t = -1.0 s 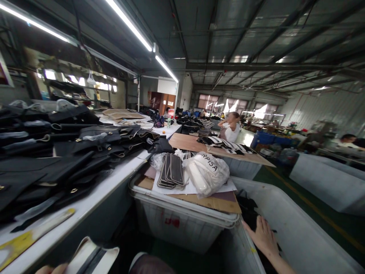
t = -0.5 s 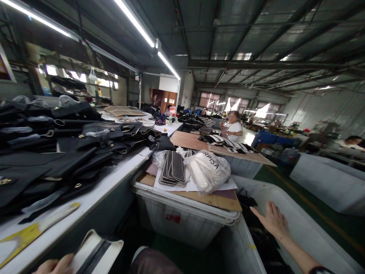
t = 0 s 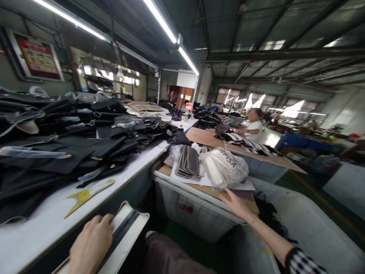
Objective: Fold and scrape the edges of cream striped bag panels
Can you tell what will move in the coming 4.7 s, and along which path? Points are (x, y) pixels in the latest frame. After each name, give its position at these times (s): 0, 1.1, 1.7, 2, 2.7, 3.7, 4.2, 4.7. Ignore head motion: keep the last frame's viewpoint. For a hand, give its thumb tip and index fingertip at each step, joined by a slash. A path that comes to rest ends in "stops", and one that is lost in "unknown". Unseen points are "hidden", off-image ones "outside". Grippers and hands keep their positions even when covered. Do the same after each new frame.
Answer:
black bag with cream striped panel: (117, 240) (101, 262) (98, 264) (95, 268) outside outside outside outside
left hand: (111, 222)/(115, 220) (82, 244)/(81, 239) (67, 258)/(71, 253) (48, 273)/(51, 271) outside outside outside unknown
right hand: (224, 196)/(226, 189) (75, 232)/(92, 238) (61, 242)/(87, 242) (58, 246)/(88, 243) (44, 267)/(79, 257) outside outside outside

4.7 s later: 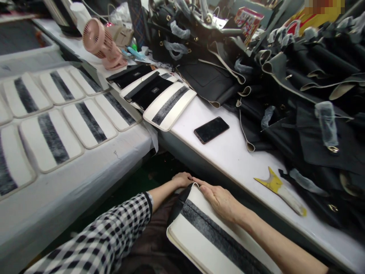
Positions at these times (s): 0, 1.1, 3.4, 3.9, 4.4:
black bag with cream striped panel: (214, 234) (233, 244) (219, 239) (233, 258) (233, 252)
right hand: (202, 187)/(194, 179) (277, 244)/(258, 227) outside outside outside

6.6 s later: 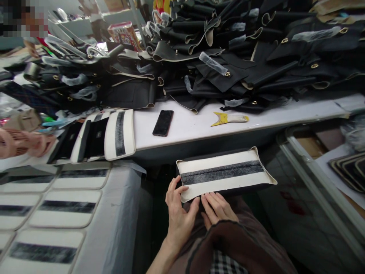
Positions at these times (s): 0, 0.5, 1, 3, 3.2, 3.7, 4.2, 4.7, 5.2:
black bag with cream striped panel: (221, 174) (221, 174) (222, 174) (220, 181) (225, 177) stops
yellow scraper tool: (229, 119) (229, 119) (229, 119) hidden (313, 211) (284, 199) (282, 197) (275, 197) (269, 194)
left hand: (193, 198)/(188, 190) (191, 194)/(192, 177) (209, 199)/(216, 161) (301, 187)/(275, 183) (275, 183)/(274, 183) (268, 177)/(275, 182) (268, 175)/(275, 182) stops
right hand: (205, 209)/(202, 198) (205, 209)/(200, 197) (236, 149)/(232, 140) (255, 179)/(250, 182) (299, 198)/(300, 209) (281, 185)/(277, 197) (277, 183)/(274, 195) (270, 180)/(267, 194) (264, 175)/(260, 194)

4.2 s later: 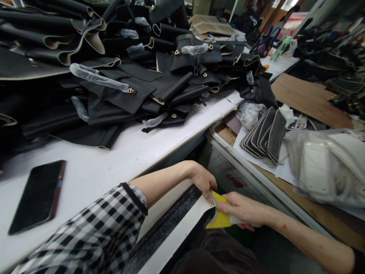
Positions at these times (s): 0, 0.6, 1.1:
yellow scraper tool: (225, 213) (219, 218) (212, 219)
right hand: (216, 205)/(219, 213) (210, 205)/(214, 218) (204, 202)/(208, 225)

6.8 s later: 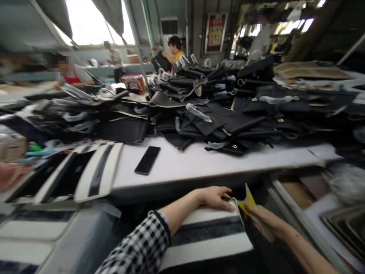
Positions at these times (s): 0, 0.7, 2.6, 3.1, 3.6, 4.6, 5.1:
black bag with cream striped panel: (204, 232) (208, 232) hidden hidden (221, 242) (207, 238) (197, 236)
yellow scraper tool: (253, 211) (243, 202) hidden hidden hidden (242, 203) (203, 203)
left hand: (238, 217)/(235, 194) (238, 208)/(236, 193) unknown
right hand: (245, 211)/(250, 229) (230, 189)/(242, 195) unknown

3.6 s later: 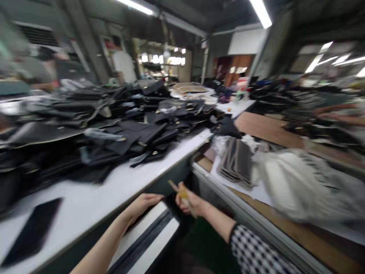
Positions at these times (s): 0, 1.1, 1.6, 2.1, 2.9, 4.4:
black bag with cream striped panel: (144, 242) (141, 251) (128, 260) outside outside outside
yellow scraper tool: hidden (165, 194) (129, 222) (67, 271) outside outside
left hand: (177, 191)/(176, 190) (154, 206)/(156, 201) outside outside outside outside

